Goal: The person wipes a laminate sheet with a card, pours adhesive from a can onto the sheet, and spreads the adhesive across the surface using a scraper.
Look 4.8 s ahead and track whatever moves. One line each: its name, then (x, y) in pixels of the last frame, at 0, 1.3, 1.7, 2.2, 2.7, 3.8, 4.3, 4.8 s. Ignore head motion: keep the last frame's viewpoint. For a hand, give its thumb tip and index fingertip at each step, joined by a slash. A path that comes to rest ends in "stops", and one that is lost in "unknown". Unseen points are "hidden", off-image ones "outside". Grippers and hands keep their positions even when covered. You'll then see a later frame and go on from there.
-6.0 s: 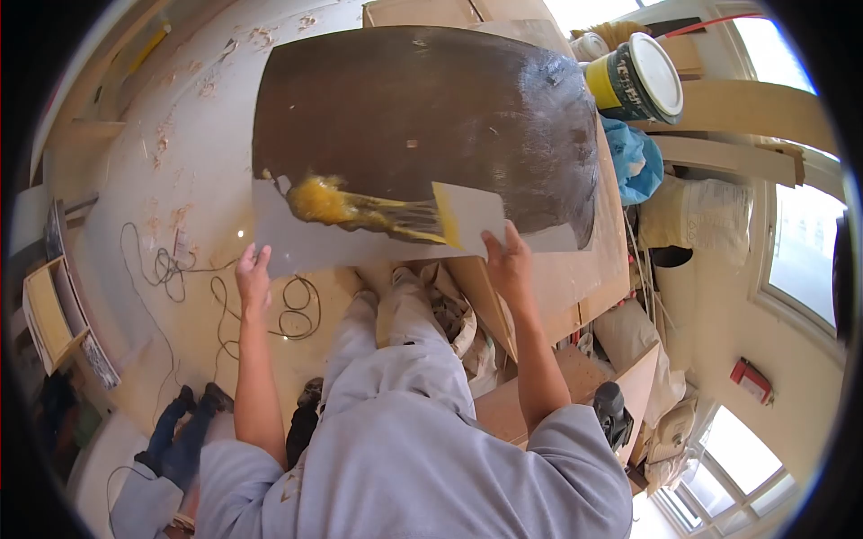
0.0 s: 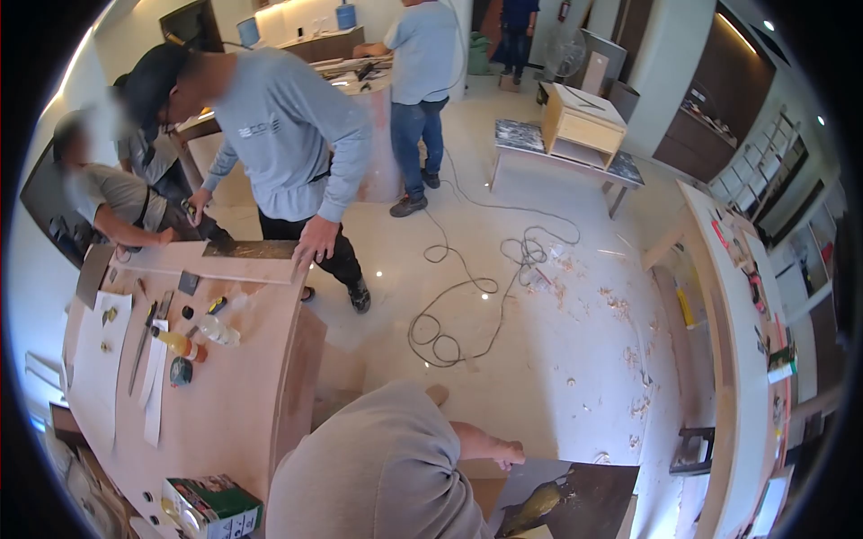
dark brown laminate sheet: (573, 509) (574, 520) (564, 531) (567, 522) (567, 521) (566, 522) (558, 518) (566, 512)
flat white scraper card: (534, 534) outside (556, 503) (582, 481) (611, 484) (608, 484) (602, 478) (583, 484)
right hand: (534, 535)/(545, 536) outside (560, 519)/(562, 521) (591, 491)/(595, 491) (613, 487)/(619, 487) (613, 494)/(617, 493) (607, 483)/(611, 480) (592, 486)/(596, 484)

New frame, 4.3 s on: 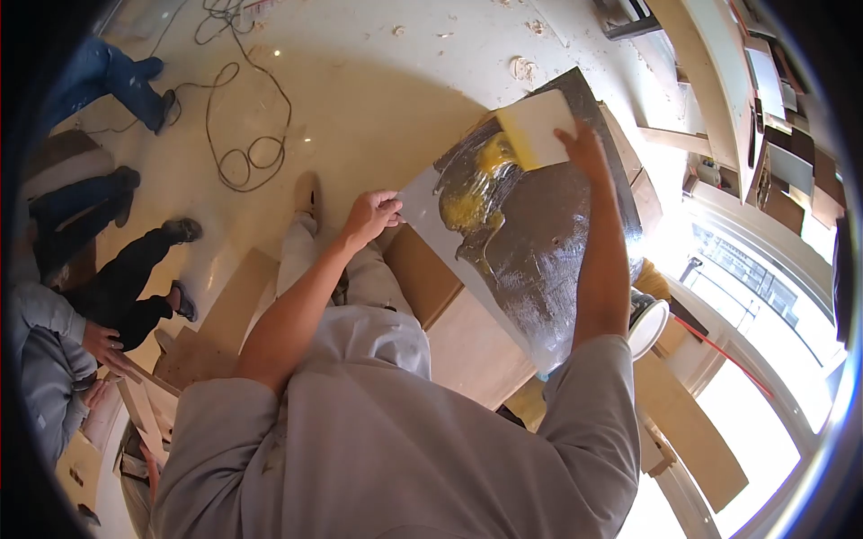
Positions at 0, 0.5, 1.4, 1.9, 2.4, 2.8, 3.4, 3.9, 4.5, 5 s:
dark brown laminate sheet: (529, 222) (527, 217) (507, 220) (510, 221) (509, 229) (506, 222) (506, 223) (505, 223) stops
flat white scraper card: (537, 129) (516, 158) (462, 151) (443, 153) (413, 218) (417, 181) (409, 171) (405, 167) (390, 174) (421, 219)
left hand: (398, 202)/(398, 194) (388, 194)/(400, 200) (374, 193)/(403, 200) (356, 188)/(405, 205) (355, 188)/(395, 212) (353, 189)/(402, 209) (353, 195)/(404, 208) (354, 202)/(400, 204) (353, 195)/(396, 203) (353, 179)/(389, 204)
right hand: (550, 133)/(552, 122) (532, 156)/(536, 144) (477, 147)/(478, 130) (462, 147)/(463, 129) (440, 199)/(438, 190) (446, 167)/(449, 147) (429, 168)/(432, 149) (426, 161)/(434, 140) (414, 163)/(416, 144) (447, 195)/(435, 192)

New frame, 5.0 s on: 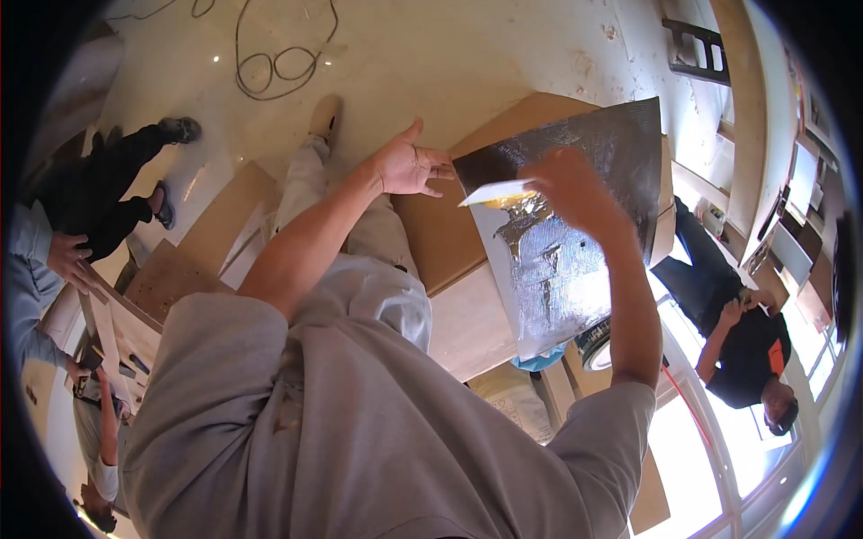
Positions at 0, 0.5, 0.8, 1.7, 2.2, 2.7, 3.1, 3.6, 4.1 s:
dark brown laminate sheet: (566, 222) (569, 219) (572, 220) (594, 247) (572, 272) (595, 271) (598, 255) (595, 250) (592, 250)
flat white scraper card: (496, 193) (533, 236) (568, 152) (596, 195) (611, 265) (646, 205) (639, 172) (636, 143) (612, 149)
left hand: (416, 120)/(453, 160) (416, 135)/(454, 164) (451, 225)/(460, 220) (475, 208)/(473, 189) (548, 165)/(545, 129) (530, 215)/(528, 195) (524, 211)/(532, 187) (523, 211)/(539, 184) (523, 210)/(540, 185)
right hand: (532, 179)/(520, 171) (566, 233)/(560, 226) (591, 159)/(599, 144) (608, 215)/(613, 206) (614, 281)/(616, 276) (656, 220)/(660, 215) (652, 186)/(655, 176) (651, 153)/(653, 143) (629, 158)/(634, 142)

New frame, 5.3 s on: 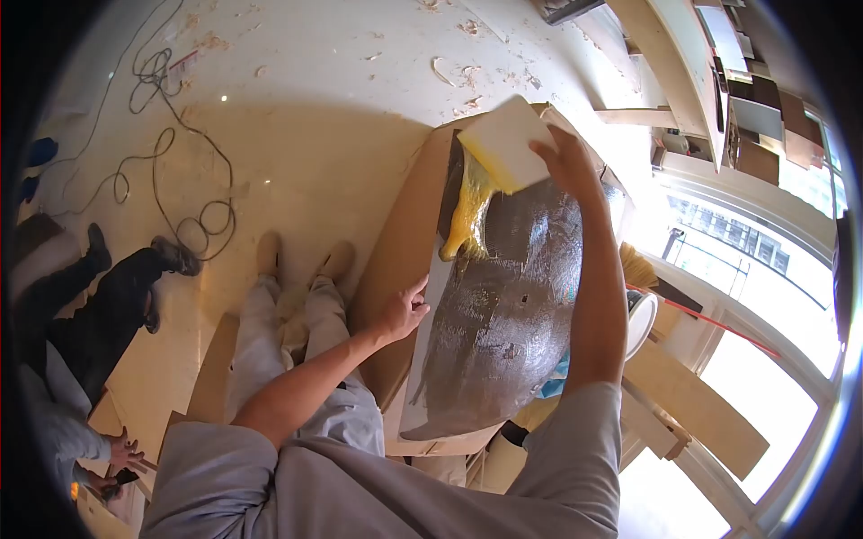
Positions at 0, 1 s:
right hand: (532, 150)/(533, 138) (516, 133)/(518, 121)

